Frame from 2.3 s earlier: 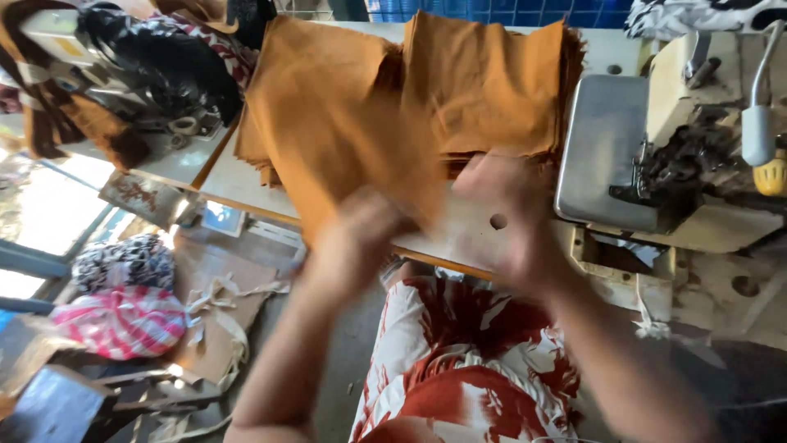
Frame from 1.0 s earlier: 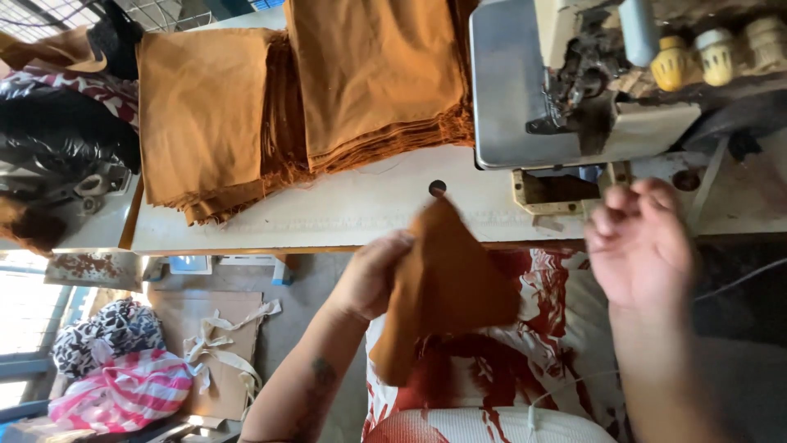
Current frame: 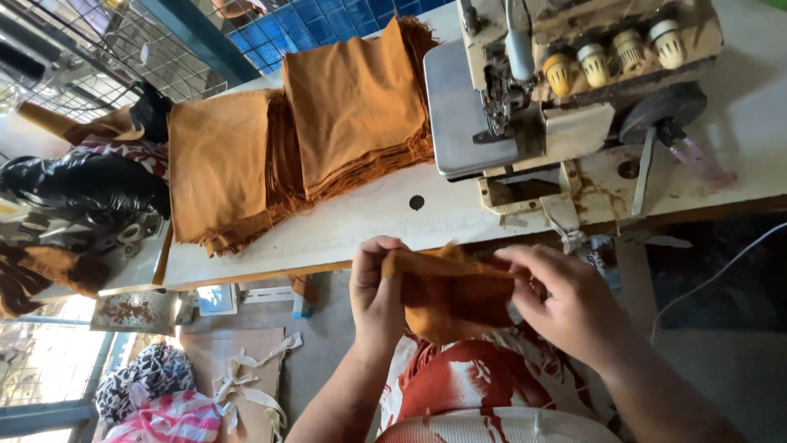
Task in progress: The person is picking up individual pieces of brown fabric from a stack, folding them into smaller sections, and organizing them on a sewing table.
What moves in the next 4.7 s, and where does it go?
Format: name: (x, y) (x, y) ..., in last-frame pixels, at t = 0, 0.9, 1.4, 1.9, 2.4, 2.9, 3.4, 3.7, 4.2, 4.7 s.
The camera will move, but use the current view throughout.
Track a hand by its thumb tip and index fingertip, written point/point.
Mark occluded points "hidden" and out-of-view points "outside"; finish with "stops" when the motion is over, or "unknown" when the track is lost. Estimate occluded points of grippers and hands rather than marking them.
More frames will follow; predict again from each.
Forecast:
brown fabric piece: (450, 293) (462, 175) (461, 166) (461, 174) (466, 221) (454, 190) (448, 180) (459, 201) (445, 174) (459, 156)
left hand: (393, 250)/(391, 251) (471, 92)/(455, 85) (445, 142)/(443, 143) (501, 279)/(486, 261) (404, 174)/(444, 186) (404, 152)/(416, 154) (348, 136)/(381, 165) (385, 185)/(403, 191) (364, 169)/(363, 196) (370, 169)/(374, 153)
right hand: (520, 276)/(506, 271) (520, 178)/(521, 172) (507, 177)/(499, 168) (494, 282)/(499, 282) (521, 300)/(537, 320) (497, 278)/(492, 273) (493, 259)/(503, 261) (498, 266)/(507, 269) (501, 252)/(507, 251) (503, 227)/(510, 228)

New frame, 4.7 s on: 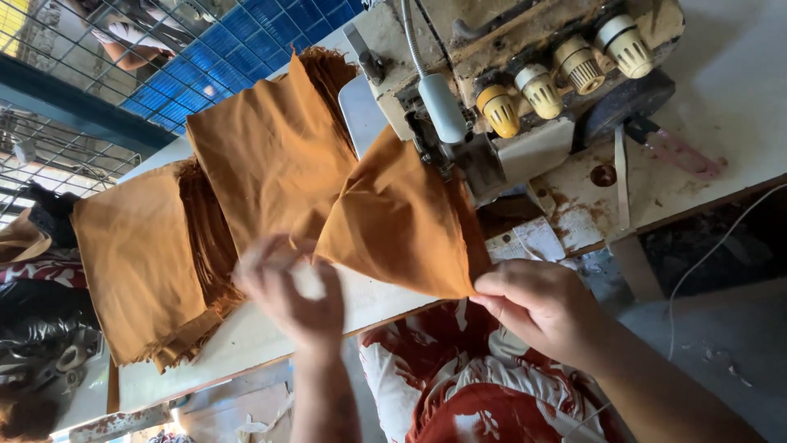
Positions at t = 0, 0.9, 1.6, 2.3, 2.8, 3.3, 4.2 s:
brown fabric piece: (403, 221) (402, 218) (515, 291) (284, 223) (243, 172) (269, 152) (283, 166)
left hand: (302, 260)/(299, 244) (411, 247)/(383, 228) (462, 335)/(457, 305) outside (5, 171)/(18, 191) (218, 274)/(217, 268) (193, 303)/(188, 298)
right hand: (477, 297)/(485, 300) (463, 269)/(449, 217) (580, 236)/(549, 229) outside unknown

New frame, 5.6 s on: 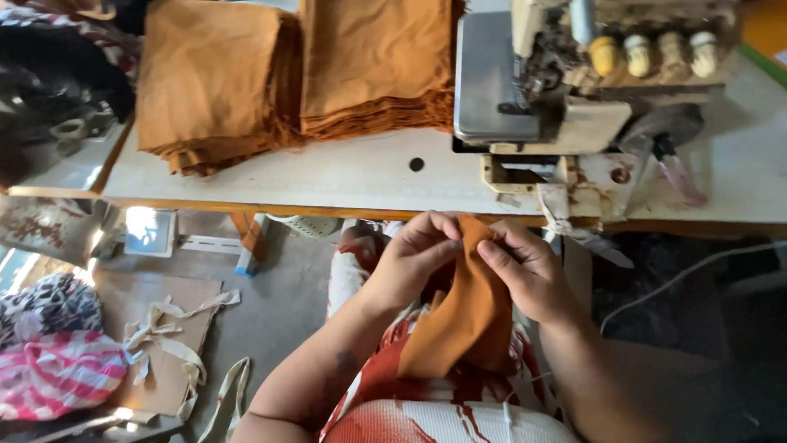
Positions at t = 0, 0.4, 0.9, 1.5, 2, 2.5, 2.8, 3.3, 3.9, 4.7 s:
brown fabric piece: (465, 308) (474, 326) (416, 360) (390, 358) (419, 318) (293, 296) (298, 295) (319, 290) (350, 228) (479, 156)
pink thread snips: (676, 175) (676, 175) (624, 207) (576, 206) (667, 176) stops
left hand: (461, 247)/(461, 240) (485, 252)/(510, 232) (472, 294)/(493, 237) (453, 293)/(461, 234) (379, 277)/(383, 248) (279, 228)/(252, 195) (296, 248)/(266, 209) (325, 270)/(301, 250) (310, 181)/(301, 165) (506, 79)/(492, 74)
right hand: (482, 242)/(473, 253) (668, 169)/(686, 162) (669, 207)/(664, 198) (590, 219)/(590, 217) (665, 152)/(696, 143) (291, 278)/(299, 241) (310, 247)/(321, 229) (330, 216)/(319, 214) (422, 177)/(416, 173) (550, 165)/(553, 152)

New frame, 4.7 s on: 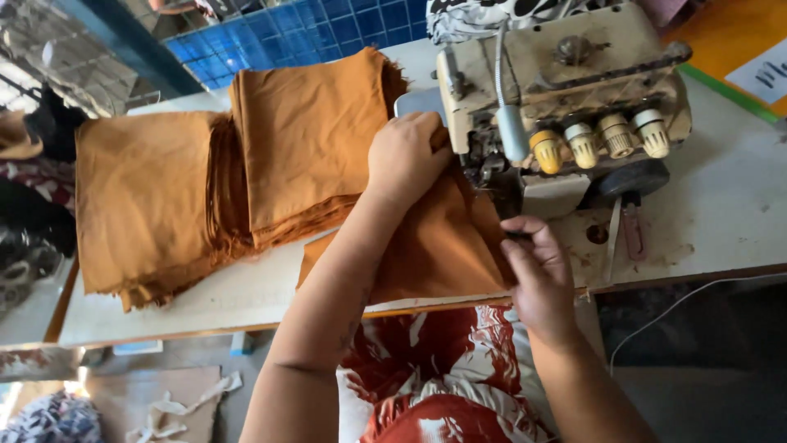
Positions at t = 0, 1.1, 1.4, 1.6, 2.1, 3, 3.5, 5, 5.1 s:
brown fabric piece: (430, 244) (425, 236) (458, 274) (452, 284) (440, 273) (462, 282) (441, 268) (441, 174) (441, 165)
left hand: (445, 149)/(428, 147) (393, 205)/(391, 199) (432, 284)/(460, 249) (372, 203)/(420, 218) (377, 273)/(389, 261) (379, 253)/(418, 260) (347, 216)/(374, 215) (470, 218)/(456, 186) (450, 204)/(446, 174)
right hand: (508, 243)/(508, 228) (484, 268)/(490, 260) (483, 381)/(497, 389) (501, 385)/(505, 386) (494, 386)/(503, 383) (499, 375)/(507, 381) (506, 370)/(509, 377) (485, 273)/(481, 261) (492, 271)/(479, 254)

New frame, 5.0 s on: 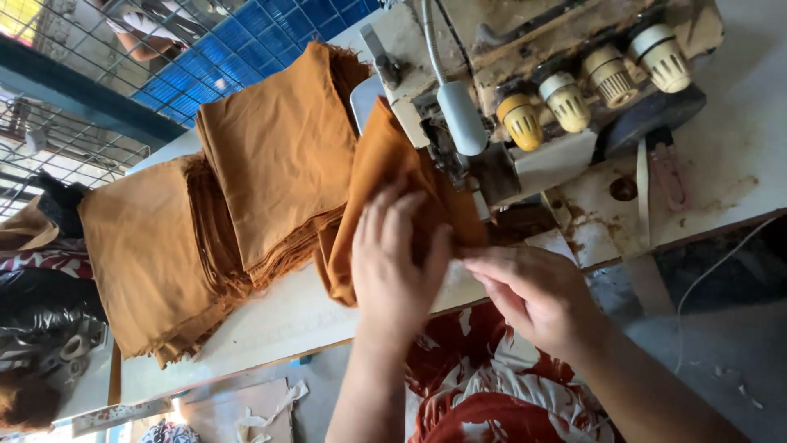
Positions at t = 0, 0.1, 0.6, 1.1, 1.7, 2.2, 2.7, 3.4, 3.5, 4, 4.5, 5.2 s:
brown fabric piece: (396, 185) (395, 173) (450, 288) (537, 317) outside (288, 233) (273, 157) (292, 157) stops
brown fabric piece: (145, 255) (145, 255) (145, 255) (145, 255) (145, 255) (145, 255) (145, 255) (145, 255) (145, 255) (145, 255) (133, 248) (420, 442)
left hand: (445, 224)/(420, 192) (423, 210)/(407, 179) (460, 313)/(417, 278) (488, 302)/(484, 288) outside (30, 234)/(8, 258) (93, 159)/(104, 180) (195, 289)/(197, 271) (194, 290)/(193, 281) (208, 298)/(203, 294) (170, 311)/(172, 299) (392, 375)/(370, 343)
right hand: (481, 278)/(470, 268) (488, 274)/(467, 261) (503, 278)/(456, 231) (586, 263)/(538, 273) (382, 421)/(392, 420) unknown

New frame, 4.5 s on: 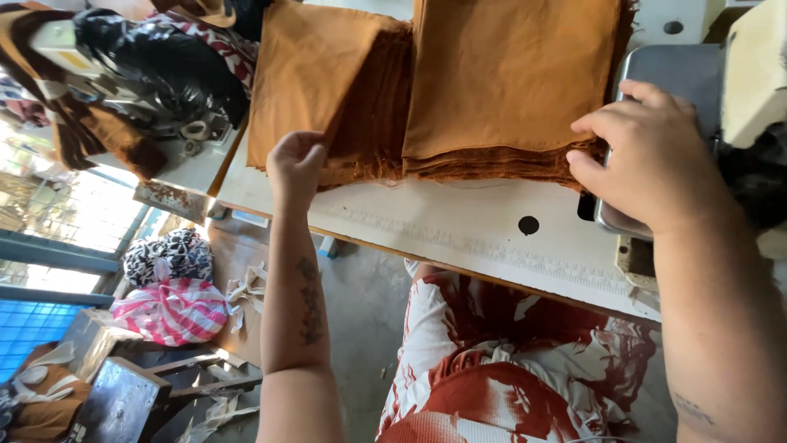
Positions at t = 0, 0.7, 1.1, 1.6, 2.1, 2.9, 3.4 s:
brown fabric piece: (307, 76) (491, 391) (493, 383) (475, 321) (537, 299) (621, 226) (612, 215)
left hand: (323, 151)/(329, 142) (528, 323)/(519, 286) (494, 336)/(479, 294) (429, 291)/(435, 288) (481, 227)/(501, 231) (714, 131)/(690, 113) (675, 141)/(685, 138)
right hand: (571, 153)/(576, 132) (504, 362)/(518, 336) (510, 324)/(494, 325) (496, 295)/(488, 283) (629, 270)/(618, 262) (707, 283)/(708, 273) (732, 256)/(728, 234)

